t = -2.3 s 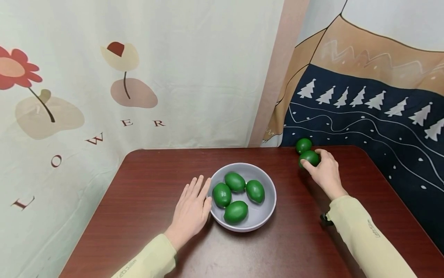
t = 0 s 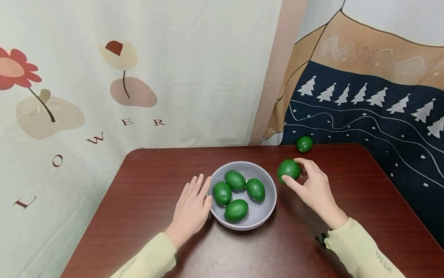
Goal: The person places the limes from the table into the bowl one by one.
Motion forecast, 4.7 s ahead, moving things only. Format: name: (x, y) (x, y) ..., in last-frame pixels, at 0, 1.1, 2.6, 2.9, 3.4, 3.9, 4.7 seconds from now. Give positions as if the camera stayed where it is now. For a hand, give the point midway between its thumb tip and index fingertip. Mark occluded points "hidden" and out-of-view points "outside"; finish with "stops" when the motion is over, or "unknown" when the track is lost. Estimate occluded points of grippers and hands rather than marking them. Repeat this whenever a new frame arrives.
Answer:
green lime: (289, 171) (271, 187) (257, 204) (255, 206) stops
right hand: (284, 169) (265, 187) (248, 202) (247, 205) (250, 206) (251, 206) (256, 192)

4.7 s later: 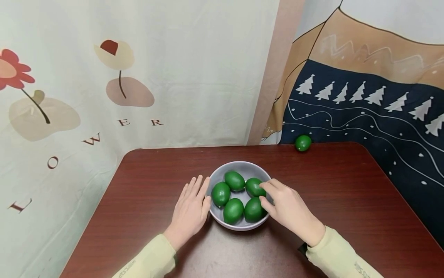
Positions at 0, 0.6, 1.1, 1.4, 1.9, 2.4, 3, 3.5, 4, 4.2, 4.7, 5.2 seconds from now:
right hand: (255, 192) (267, 182) (273, 178) (277, 176) (285, 169) (293, 163) (298, 159) (299, 156) (299, 150) (299, 148) (299, 145) (300, 143)

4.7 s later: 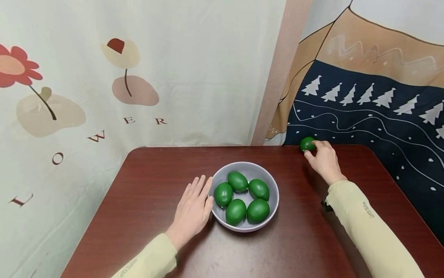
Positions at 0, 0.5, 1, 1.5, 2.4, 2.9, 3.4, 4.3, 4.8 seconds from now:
green lime: (308, 144) (308, 145) (307, 144) (307, 144) (305, 147) (305, 151) (304, 154) (303, 156) (303, 159)
right hand: (304, 147) (305, 145) (304, 142) (302, 141) (299, 146) (299, 148) (298, 151) (297, 155) (296, 157)

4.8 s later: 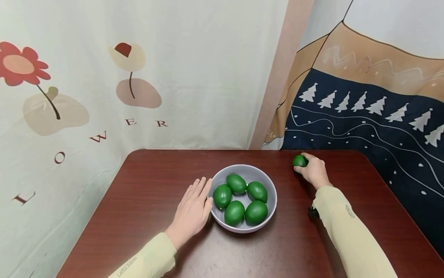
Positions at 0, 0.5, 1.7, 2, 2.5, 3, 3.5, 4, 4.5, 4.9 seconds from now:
green lime: (300, 162) (299, 162) (294, 157) (292, 157) (287, 157) (283, 159) (278, 162) (272, 167) (267, 176) (263, 181)
right hand: (294, 161) (292, 159) (288, 156) (286, 156) (282, 156) (277, 158) (273, 161) (266, 167) (260, 174) (257, 179)

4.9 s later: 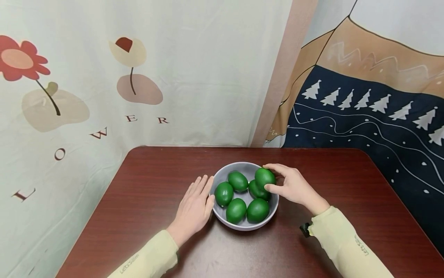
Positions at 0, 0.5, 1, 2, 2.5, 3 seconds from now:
green lime: (265, 179) (262, 185) (258, 190) (251, 194) (248, 193) hidden
right hand: (259, 177) (255, 182) (250, 187) (242, 191) (239, 189) unknown

